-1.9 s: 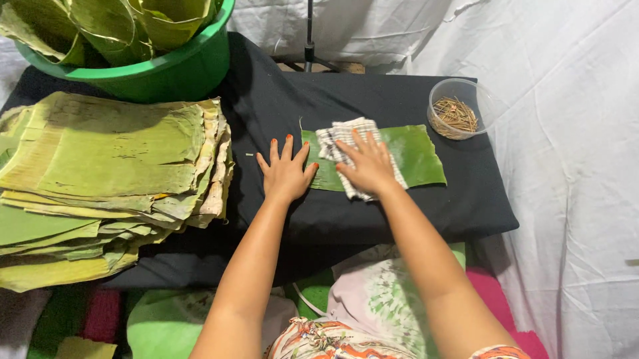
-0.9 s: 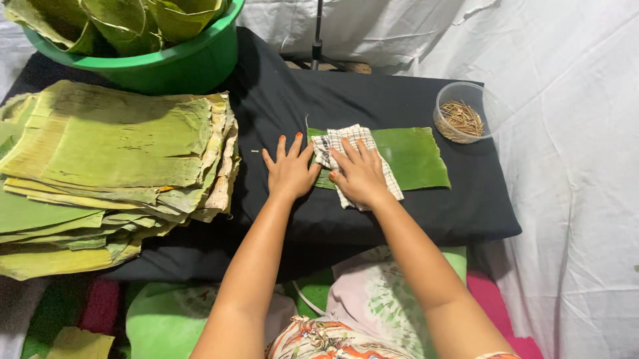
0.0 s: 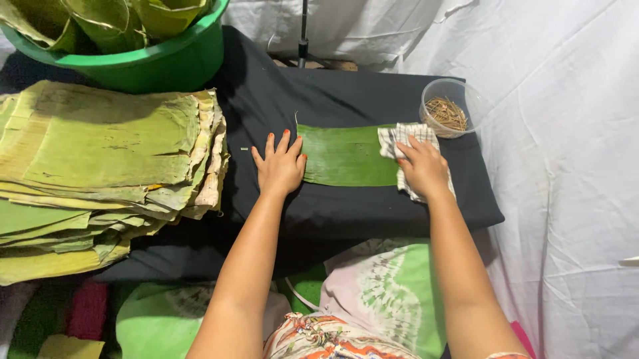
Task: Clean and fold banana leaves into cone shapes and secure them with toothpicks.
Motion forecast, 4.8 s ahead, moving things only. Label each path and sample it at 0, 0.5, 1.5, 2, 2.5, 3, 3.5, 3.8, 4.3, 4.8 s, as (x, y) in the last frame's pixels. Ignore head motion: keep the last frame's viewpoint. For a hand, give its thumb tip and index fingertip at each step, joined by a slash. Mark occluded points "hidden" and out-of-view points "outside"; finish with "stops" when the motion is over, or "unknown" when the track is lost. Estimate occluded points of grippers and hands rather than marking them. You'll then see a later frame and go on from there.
checkered cloth: (414, 157) (462, 168) (477, 177) stops
banana leaf: (363, 156) (363, 156) (363, 156) (361, 162) (366, 168) (370, 163) (357, 161) (359, 156) (363, 164) (365, 162)
left hand: (303, 157)/(298, 138) (303, 158)/(293, 137) (301, 179)/(305, 171) (298, 175)/(299, 171) (291, 172)/(294, 165) (275, 152)/(273, 145) (289, 139)/(288, 138) (295, 149)/(283, 138) (304, 181)/(286, 152) (301, 178)/(291, 157)
right hand: (400, 161)/(398, 144) (469, 167)/(468, 152) (432, 186)/(435, 173) (429, 189)/(432, 169) (436, 178)/(430, 169) (452, 158)/(455, 160) (415, 149)/(422, 135) (416, 156)/(416, 149) (426, 158)/(418, 148) (419, 161)/(412, 153)

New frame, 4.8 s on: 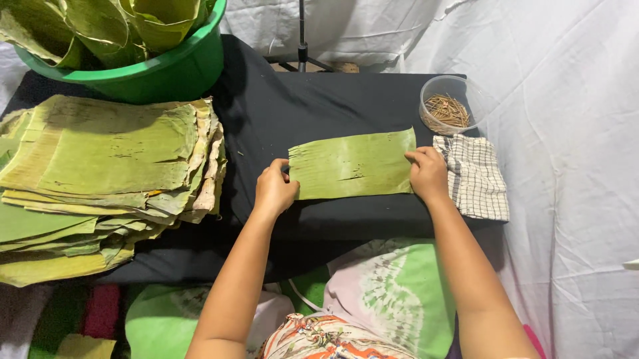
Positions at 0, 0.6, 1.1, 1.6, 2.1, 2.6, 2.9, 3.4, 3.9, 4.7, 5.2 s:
banana leaf: (352, 166) (354, 168) (349, 168) (343, 170) (366, 163) (375, 158) (372, 175) (363, 190) (360, 185) (366, 182) (362, 169)
left hand: (295, 183)/(285, 162) (293, 189)/(287, 169) (293, 188)/(288, 168) (302, 188)/(292, 168) (326, 139)/(332, 134) (362, 187)/(372, 146) (354, 200)/(368, 158) (353, 212)/(374, 192) (336, 225)/(367, 207) (359, 206)/(358, 170) (354, 201)/(344, 164)
right hand: (415, 162)/(408, 154) (442, 139)/(439, 130) (420, 138)/(405, 141) (382, 170)/(380, 165) (367, 198)/(373, 182) (380, 184)/(387, 183) (379, 191)/(386, 185) (387, 202)/(390, 194) (369, 212)/(370, 183) (369, 202)/(372, 186) (387, 185)/(411, 145)

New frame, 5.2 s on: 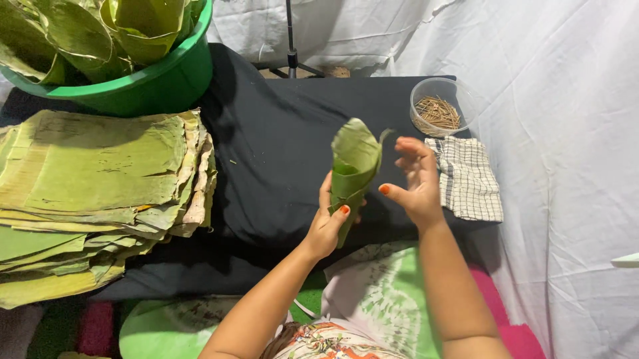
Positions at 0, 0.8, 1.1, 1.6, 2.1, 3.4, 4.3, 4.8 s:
banana leaf: (352, 175) (358, 160) (364, 147) (373, 111) (373, 105) (353, 112) (357, 111) (374, 116)
left hand: (345, 207)/(335, 170) (343, 167)/(336, 130) (349, 170)/(348, 144) (369, 128)/(355, 123) (377, 121)/(373, 113) (367, 119)/(368, 121) (364, 114)/(368, 114) (372, 116)/(374, 116)
right hand: (377, 191)/(400, 150) (362, 212)/(368, 168) (371, 196)/(373, 154) (380, 150)/(378, 117) (378, 146)/(377, 120) (381, 130)/(372, 112) (379, 132)/(374, 116) (400, 120)/(399, 112)

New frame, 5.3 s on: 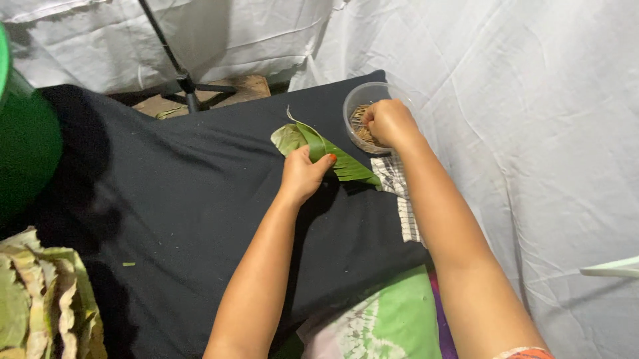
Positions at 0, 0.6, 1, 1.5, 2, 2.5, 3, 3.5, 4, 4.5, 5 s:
banana leaf: (326, 154) (324, 155) (323, 153) (322, 152) (319, 148) (319, 146) (313, 144) (300, 138) (300, 139) (296, 139) (294, 137)
toothpick: hidden hidden hidden hidden hidden hidden (353, 131) (326, 146) (324, 147) (324, 149) (345, 139)
left hand: (333, 157)/(330, 157) (332, 157)/(328, 157) (331, 155)/(326, 155) (330, 155)/(326, 154) (328, 151)/(324, 149) (327, 151)/(323, 149) (322, 146)/(319, 145) (310, 141)/(308, 139) (312, 143)/(306, 145) (309, 143)/(303, 141) (304, 139)/(302, 139)
right hand: (370, 122)/(364, 121) (374, 118)/(363, 119) (374, 113)/(371, 113) (371, 132)/(368, 129) (372, 127)/(367, 126) (367, 124)/(366, 123) (363, 132)/(353, 124) (338, 147)/(333, 143) (333, 150)/(331, 147) (330, 153)/(328, 146) (347, 141)/(349, 133)

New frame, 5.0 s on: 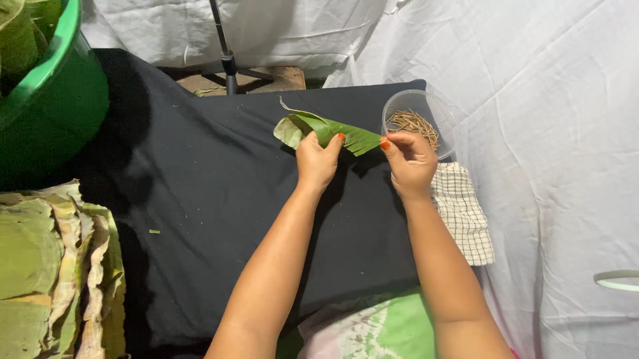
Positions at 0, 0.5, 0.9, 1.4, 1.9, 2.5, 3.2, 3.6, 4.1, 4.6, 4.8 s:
toothpick: (382, 140) (362, 145) (357, 147) (353, 147) (350, 150) (352, 151) (355, 149) (354, 149) (350, 152) (344, 148) (348, 157)
left hand: (341, 135)/(338, 134) (341, 138)/(339, 136) (341, 140)/(339, 138) (340, 139)/(339, 138) (331, 132)/(332, 131) (335, 140)/(339, 138) (333, 137)/(340, 135) (333, 139)/(338, 138) (335, 141)/(340, 139) (320, 131)/(325, 128) (331, 138)/(336, 136)
right hand: (384, 141)/(387, 134) (368, 142)/(367, 141) (363, 144)/(363, 144) (357, 147)/(358, 142) (357, 154)/(354, 147) (357, 154)/(355, 148) (362, 148)/(359, 144) (360, 151)/(358, 146) (356, 152)/(353, 147) (375, 145)/(378, 144) (364, 153)/(364, 137)

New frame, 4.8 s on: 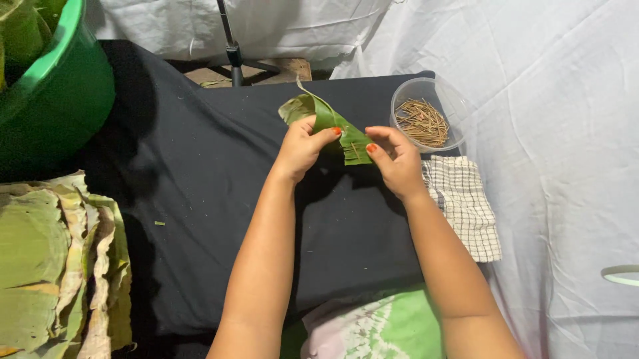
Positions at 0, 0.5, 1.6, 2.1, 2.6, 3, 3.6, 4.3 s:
banana leaf: (334, 127) (336, 138) (386, 100) (364, 90) outside outside outside outside
toothpick: (354, 151) (345, 161) hidden hidden hidden hidden hidden hidden
left hand: (337, 130)/(343, 129) (326, 116)/(331, 114) (355, 155)/(355, 119) (330, 135)/(337, 133) (91, 44)/(88, 18) outside outside outside
right hand: (371, 146)/(372, 130) (352, 174)/(344, 146) (424, 134)/(398, 104) (431, 83)/(376, 63) outside outside outside outside

